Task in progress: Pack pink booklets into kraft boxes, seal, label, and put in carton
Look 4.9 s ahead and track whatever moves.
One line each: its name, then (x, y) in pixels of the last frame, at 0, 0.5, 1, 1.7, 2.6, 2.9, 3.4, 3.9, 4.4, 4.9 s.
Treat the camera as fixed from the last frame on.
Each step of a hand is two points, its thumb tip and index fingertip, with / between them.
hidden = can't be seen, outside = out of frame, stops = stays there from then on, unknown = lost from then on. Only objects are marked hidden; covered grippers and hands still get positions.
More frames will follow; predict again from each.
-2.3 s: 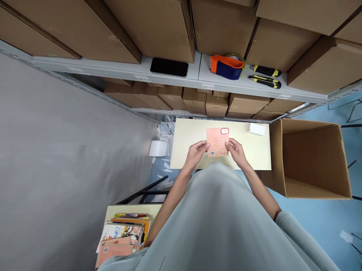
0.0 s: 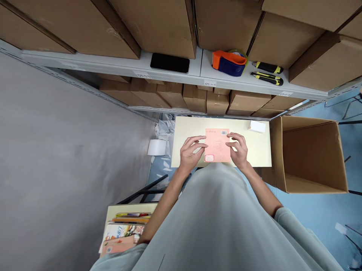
pink booklet: (217, 145) (215, 140) (214, 142) (213, 141) (210, 135) (215, 137) (218, 141) (219, 145) (203, 145) (184, 128)
left hand: (204, 145)/(208, 148) (207, 143)/(204, 138) (205, 144)/(205, 140) (204, 141)/(203, 143) (208, 141)/(204, 137) (215, 145)/(212, 138) (212, 144)/(208, 145) (220, 155)/(221, 152) (197, 145)/(196, 144) (177, 130)/(176, 129)
right hand: (228, 143)/(226, 147) (223, 143)/(224, 135) (224, 143)/(221, 141) (222, 139)/(221, 143) (217, 142)/(215, 138) (221, 138)/(215, 140) (225, 140)/(222, 141) (220, 146)/(219, 147) (204, 143)/(206, 145) (185, 128)/(187, 127)

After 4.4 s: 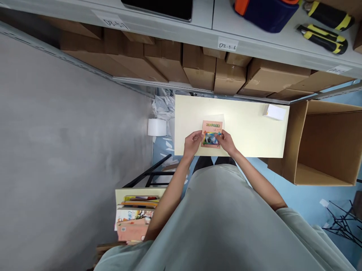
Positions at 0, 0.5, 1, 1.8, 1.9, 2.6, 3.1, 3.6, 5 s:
pink booklet: (212, 134) (186, 110) (186, 108) (186, 108) (186, 108) (186, 108) (186, 108) (186, 108) (194, 109)
white foam wrap sheet: (198, 132) (198, 132) (198, 132) (199, 139) (201, 140) (238, 139) (232, 138) (225, 138) (228, 136)
left hand: (204, 135)/(202, 133) (178, 113)/(177, 111) (172, 126)/(171, 123) (173, 146)/(172, 147) (174, 146)/(173, 147) (215, 142)/(213, 144) (223, 140)/(224, 140) (198, 138)/(197, 137) (189, 111)/(188, 115)
right hand: (214, 134)/(215, 134) (189, 111)/(190, 109) (212, 120)/(215, 119) (225, 143)/(225, 143) (229, 143)/(229, 144) (275, 146)/(275, 145) (271, 142)/(271, 142) (239, 136)/(238, 136) (198, 120)/(198, 116)

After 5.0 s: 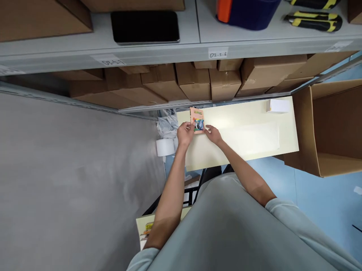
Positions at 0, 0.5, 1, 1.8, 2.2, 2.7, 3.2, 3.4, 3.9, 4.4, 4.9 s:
pink booklet: (197, 120) (257, 138) (266, 134) (266, 133) (267, 133) (261, 133) (254, 134) (254, 134) (252, 134) (253, 135) (245, 135)
white foam wrap sheet: (238, 139) (238, 139) (238, 139) (240, 137) (240, 137) (242, 136) (246, 135) (246, 135) (245, 135) (245, 135) (238, 134)
left hand: (193, 124)/(193, 127) (254, 143)/(251, 147) (263, 139)/(262, 142) (260, 139)/(261, 141) (263, 138)/(262, 135) (261, 134)/(259, 133) (247, 135)/(248, 134) (252, 133)/(251, 135) (248, 136)/(248, 137) (249, 136)/(250, 132) (242, 132)/(245, 136)
right hand: (204, 129)/(203, 126) (264, 141)/(262, 142) (273, 137)/(271, 137) (276, 132)/(275, 134) (273, 132)/(274, 133) (262, 137)/(260, 135) (263, 134)/(261, 131) (260, 135)/(260, 131) (258, 134)/(258, 135) (259, 136)/(259, 136) (244, 140)/(243, 137)

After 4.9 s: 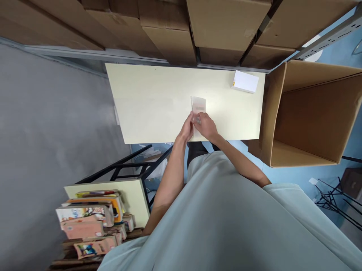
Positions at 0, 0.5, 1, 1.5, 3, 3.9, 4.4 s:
pink booklet: (199, 115) (196, 116) (196, 116) (171, 115) (160, 120) (208, 117) (220, 116)
white foam wrap sheet: (199, 114) (195, 116) (194, 117) (169, 114) (157, 120) (207, 117) (220, 116)
left hand: (192, 111)/(198, 117) (189, 118)/(189, 116) (187, 123)/(191, 117) (168, 120)/(172, 120) (158, 123)/(161, 120) (199, 120)/(199, 117) (213, 120)/(213, 117)
right hand: (194, 121)/(195, 118) (207, 120)/(208, 118) (203, 118)/(205, 117) (171, 123)/(172, 120) (167, 116)/(168, 117) (215, 119)/(215, 119) (230, 117)/(229, 116)

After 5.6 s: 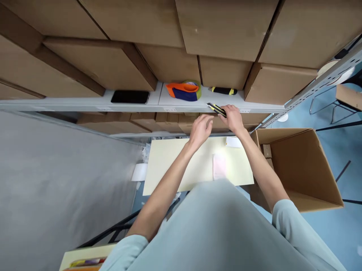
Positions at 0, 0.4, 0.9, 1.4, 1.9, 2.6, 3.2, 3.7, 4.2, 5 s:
yellow and black utility knife: (218, 110) (218, 155) (216, 167) (214, 161) (213, 159) (212, 170) (213, 186) (220, 182) (220, 102) (221, 99)
left hand: (211, 121)/(215, 118) (203, 163)/(206, 162) (207, 163)/(207, 163) (207, 158)/(207, 162) (208, 157)/(207, 161) (209, 157)/(207, 159) (209, 156)/(206, 157) (213, 157)/(211, 160) (218, 113)/(221, 106) (214, 169)/(214, 165)
right hand: (220, 114)/(219, 109) (218, 159)/(218, 154) (214, 171)/(217, 167) (212, 164)/(216, 160) (213, 165)/(215, 158) (212, 176)/(213, 167) (215, 194)/(214, 183) (221, 187)/(221, 179) (224, 108)/(223, 101) (230, 155)/(229, 151)

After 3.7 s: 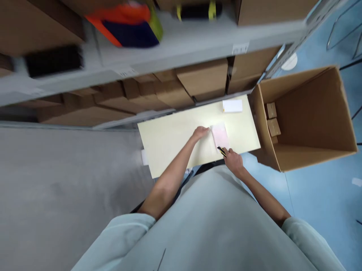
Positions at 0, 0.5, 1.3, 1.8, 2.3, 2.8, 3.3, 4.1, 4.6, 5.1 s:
pink booklet: (220, 136) (220, 136) (220, 136) (221, 135) (215, 136) (167, 150) (148, 161) (162, 146) (171, 146) (148, 149)
white foam wrap sheet: (219, 136) (219, 136) (219, 136) (220, 136) (215, 136) (169, 149) (152, 159) (162, 144) (173, 145) (151, 148)
yellow and black utility knife: (223, 152) (194, 32) (197, 28) stops
left hand: (209, 128)/(208, 131) (196, 55)/(198, 38) (213, 141)/(212, 136) (222, 141)/(217, 138) (207, 137)/(206, 135) (162, 151)/(164, 148) (145, 162)/(155, 156) (164, 147)/(166, 147) (164, 150)/(169, 146) (144, 153)/(149, 150)
right hand: (225, 157)/(223, 149) (204, 45)/(199, 30) (228, 121)/(227, 117) (225, 136)/(226, 135) (216, 138)/(218, 136) (173, 153)/(181, 145) (155, 161)/(166, 152) (173, 150)/(175, 149) (181, 148)/(186, 138) (160, 148)/(162, 136)

